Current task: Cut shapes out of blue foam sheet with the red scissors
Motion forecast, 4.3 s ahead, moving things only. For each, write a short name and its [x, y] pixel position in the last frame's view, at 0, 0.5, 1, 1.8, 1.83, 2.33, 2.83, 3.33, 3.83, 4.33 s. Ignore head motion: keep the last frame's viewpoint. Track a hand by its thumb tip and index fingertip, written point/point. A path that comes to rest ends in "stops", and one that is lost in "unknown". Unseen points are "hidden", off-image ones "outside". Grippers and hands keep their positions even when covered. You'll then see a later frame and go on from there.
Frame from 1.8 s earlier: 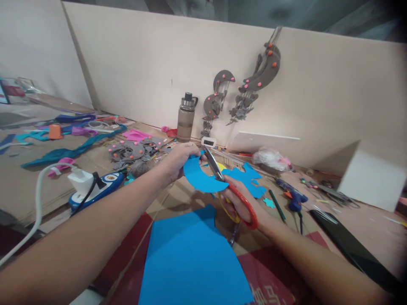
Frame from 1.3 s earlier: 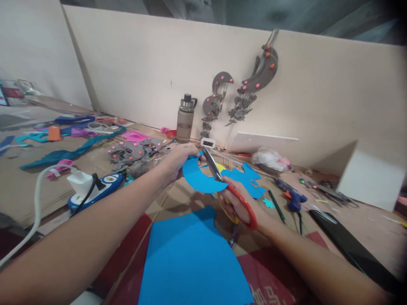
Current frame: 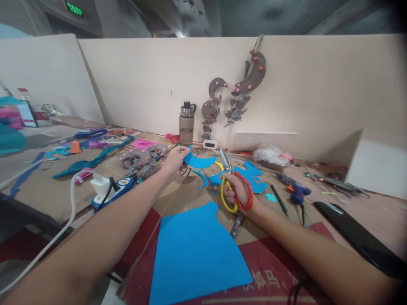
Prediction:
red and yellow handled scissors: [231, 178] [232, 178] [231, 178] [236, 170] [239, 168] [258, 163] [273, 156] [332, 133] [319, 132] [313, 134]
thin curved blue foam strip: [204, 179] [204, 179] [204, 179] [204, 155] [204, 155] [220, 164] hidden hidden hidden hidden
left hand: [194, 148]/[188, 152] [186, 157]/[183, 153] [195, 168]/[197, 161] [196, 162]/[198, 161] [196, 163]/[198, 161] [209, 171]/[212, 171] [217, 171]/[219, 171] [228, 171]/[229, 173] [243, 188]/[248, 182] unknown
right hand: [223, 173]/[222, 178] [223, 173]/[222, 177] [223, 173]/[221, 177] [227, 165]/[225, 170] [229, 164]/[227, 168] [251, 156]/[248, 158] [269, 148]/[264, 150] [322, 123]/[315, 124] [312, 119]/[294, 121] [315, 118]/[291, 122]

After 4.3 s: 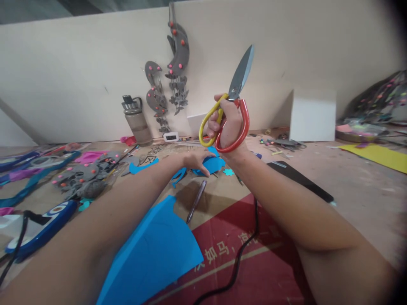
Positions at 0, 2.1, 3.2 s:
red and yellow handled scissors: [231, 103] [190, 154] [189, 157]
rounded blue foam piece: hidden [142, 165] [122, 157]
right hand: [224, 87]/[214, 96] [175, 159]/[181, 153] [171, 161]/[181, 159]

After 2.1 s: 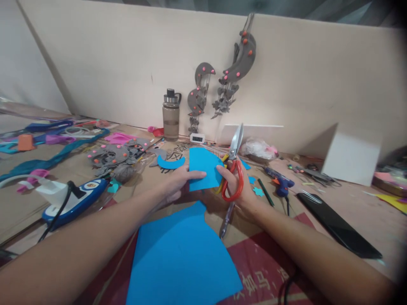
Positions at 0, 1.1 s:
rounded blue foam piece: [205, 168] [203, 158]
left hand: [211, 175]/[209, 170] [205, 162]/[202, 164]

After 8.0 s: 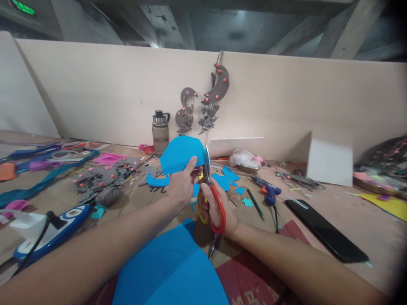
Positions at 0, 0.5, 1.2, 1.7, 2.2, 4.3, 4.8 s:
left hand: [198, 155]/[197, 165] [194, 177]/[192, 177] [199, 187]/[196, 178] [198, 186]/[197, 175] [195, 176]/[200, 176] [201, 158]/[200, 169] [201, 157]/[200, 169]

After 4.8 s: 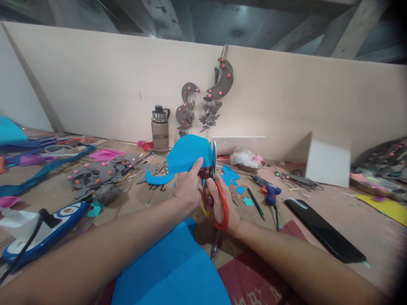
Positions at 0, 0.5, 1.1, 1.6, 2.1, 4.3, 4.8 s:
left hand: [205, 155]/[202, 167] [205, 155]/[202, 165] [205, 155]/[199, 168] [205, 156]/[199, 167] [204, 155]/[199, 166] [201, 154]/[192, 166] [203, 156]/[193, 166]

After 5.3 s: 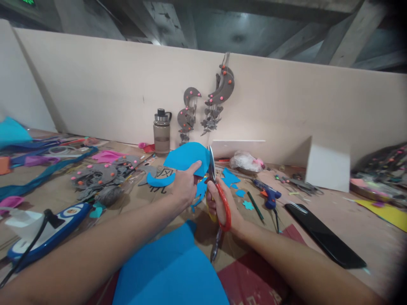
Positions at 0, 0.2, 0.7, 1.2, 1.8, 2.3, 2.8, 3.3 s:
left hand: [203, 159]/[194, 169] [203, 157]/[193, 168] [205, 159]/[191, 168] [205, 158]/[196, 162] [204, 156]/[194, 158] [204, 152]/[199, 157] [207, 157]/[202, 164] [207, 158]/[200, 162]

